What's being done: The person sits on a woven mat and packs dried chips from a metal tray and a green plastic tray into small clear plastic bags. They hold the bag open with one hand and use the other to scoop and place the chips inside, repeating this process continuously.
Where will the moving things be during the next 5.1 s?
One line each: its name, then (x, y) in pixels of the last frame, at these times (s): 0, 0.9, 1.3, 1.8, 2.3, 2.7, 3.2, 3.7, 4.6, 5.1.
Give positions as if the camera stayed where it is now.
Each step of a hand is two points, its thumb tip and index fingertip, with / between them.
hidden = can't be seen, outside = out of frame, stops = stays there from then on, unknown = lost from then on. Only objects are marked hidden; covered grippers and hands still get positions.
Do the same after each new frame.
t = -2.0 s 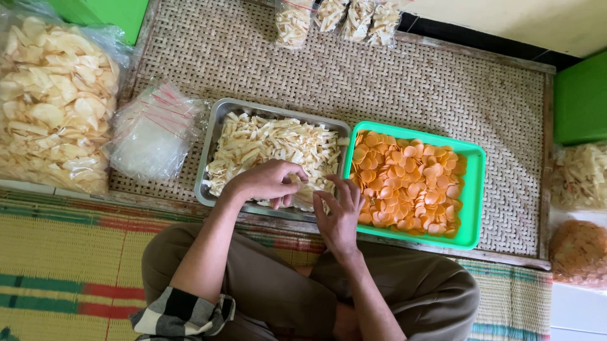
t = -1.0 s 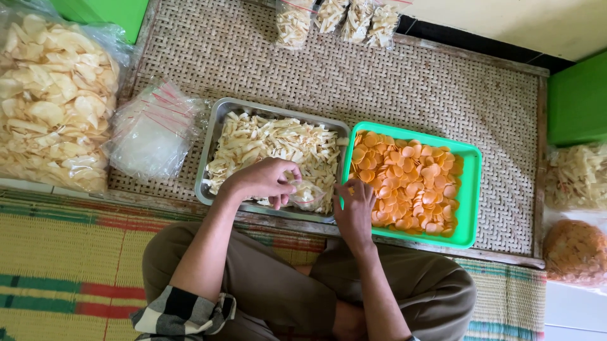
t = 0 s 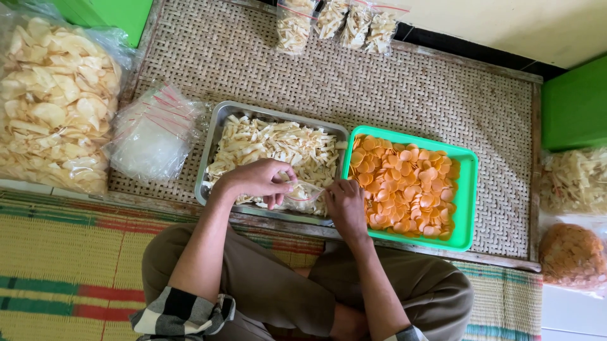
left hand: (289, 190)/(295, 185) (292, 193)/(302, 188) (292, 187)/(302, 188) (303, 189)/(310, 190) (308, 194)/(319, 188) (308, 189)/(314, 190) (304, 186)/(301, 182) (306, 189)/(299, 193) (302, 193)/(298, 190) (307, 191)/(301, 188)
right hand: (327, 193)/(328, 193) (310, 194)/(311, 196) (324, 204)/(322, 203) (321, 202)/(321, 202) (328, 204)/(326, 201) (325, 207)/(325, 204) (339, 197)/(341, 174) (333, 196)/(335, 197) (336, 194)/(324, 188) (338, 183)/(340, 175)

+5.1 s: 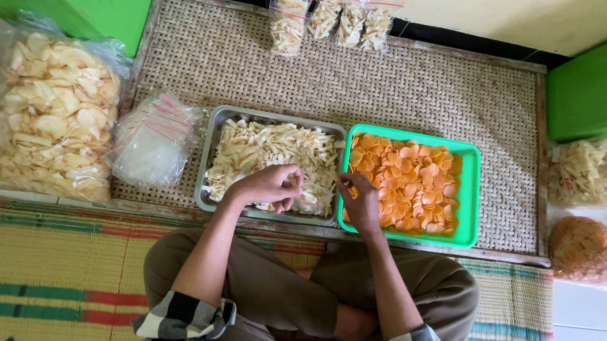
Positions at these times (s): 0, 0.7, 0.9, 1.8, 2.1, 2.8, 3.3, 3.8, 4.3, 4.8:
left hand: (305, 193)/(299, 190) (299, 193)/(310, 185) (298, 192)/(309, 185) (298, 191)/(306, 186) (298, 192)/(307, 187) (298, 192)/(307, 187) (298, 197)/(307, 186) (301, 198)/(311, 186) stops
right hand: (337, 183)/(339, 175) (334, 190)/(329, 187) (346, 186)/(344, 179) (333, 204)/(330, 202) (333, 206)/(331, 204) (330, 205)/(331, 207) (342, 191)/(342, 187) (327, 193)/(327, 190) (330, 196)/(326, 190) (307, 215)/(306, 200)

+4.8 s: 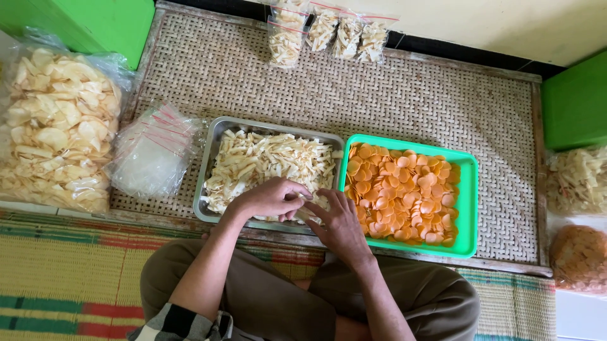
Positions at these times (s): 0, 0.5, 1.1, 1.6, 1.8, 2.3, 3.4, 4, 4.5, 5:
small clear zip bag of pale chips: (309, 207) (308, 205) (309, 206) (315, 200) (319, 193) (318, 194) (324, 192) stops
left hand: (301, 205)/(312, 197) (301, 194)/(306, 190) (301, 204)/(291, 210) (310, 201)/(304, 198) (311, 195)/(307, 190) (310, 196)/(311, 188) (318, 181)/(320, 181) (318, 184)/(319, 182) stops
right hand: (307, 221)/(306, 207) (324, 210)/(324, 207) (324, 211)/(323, 211) (326, 206)/(326, 205) (331, 198)/(330, 198) (331, 200)/(331, 198) (332, 199)/(329, 195) (335, 199)/(330, 191) (319, 221)/(320, 216) (314, 221)/(314, 210)

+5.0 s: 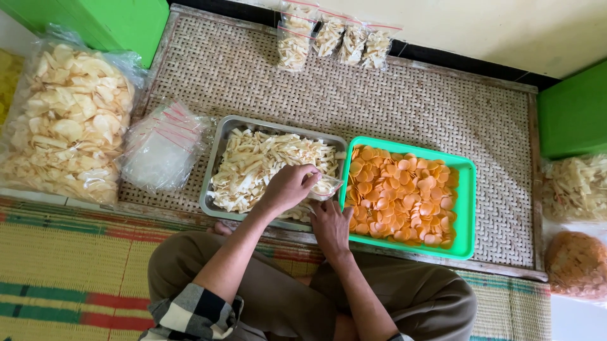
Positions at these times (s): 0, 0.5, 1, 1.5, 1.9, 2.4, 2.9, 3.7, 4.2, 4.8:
left hand: (319, 178)/(319, 179) (316, 179)/(318, 183) (306, 188)/(315, 178) (306, 190)/(315, 174) (309, 190)/(318, 180) (312, 184)/(317, 180) stops
right hand: (312, 216)/(313, 205) (319, 214)/(319, 211) (341, 213)/(339, 210) (337, 184)/(337, 182) (335, 187)/(335, 187) (336, 191)/(335, 190) (337, 202)/(327, 188) (308, 216)/(306, 210) (299, 217)/(298, 214) (311, 214)/(311, 212)

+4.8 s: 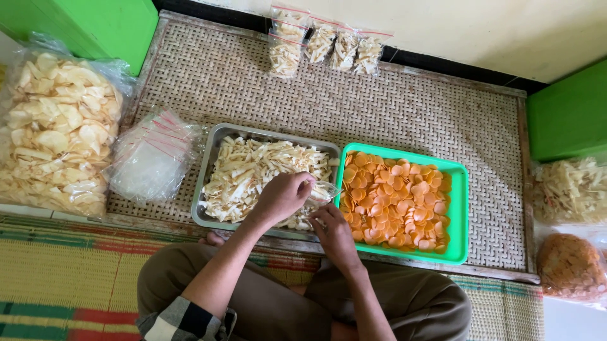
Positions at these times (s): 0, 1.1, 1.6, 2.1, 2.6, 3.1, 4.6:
right hand: (309, 219)/(308, 217) (317, 192)/(317, 190) (337, 204)/(328, 193) (343, 199)/(334, 197) (339, 203)/(333, 199) (334, 202)/(330, 200) (330, 202)/(328, 193)

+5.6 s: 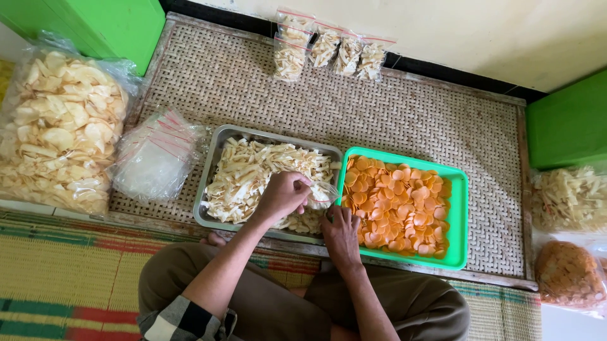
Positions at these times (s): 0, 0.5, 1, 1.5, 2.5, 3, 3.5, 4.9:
right hand: (324, 226)/(323, 225) (329, 218)/(328, 213) (326, 192)/(325, 188) (331, 215)/(318, 196) (306, 222)/(305, 216) (297, 218)/(296, 220) (305, 225)/(304, 222) (308, 228)/(309, 220)

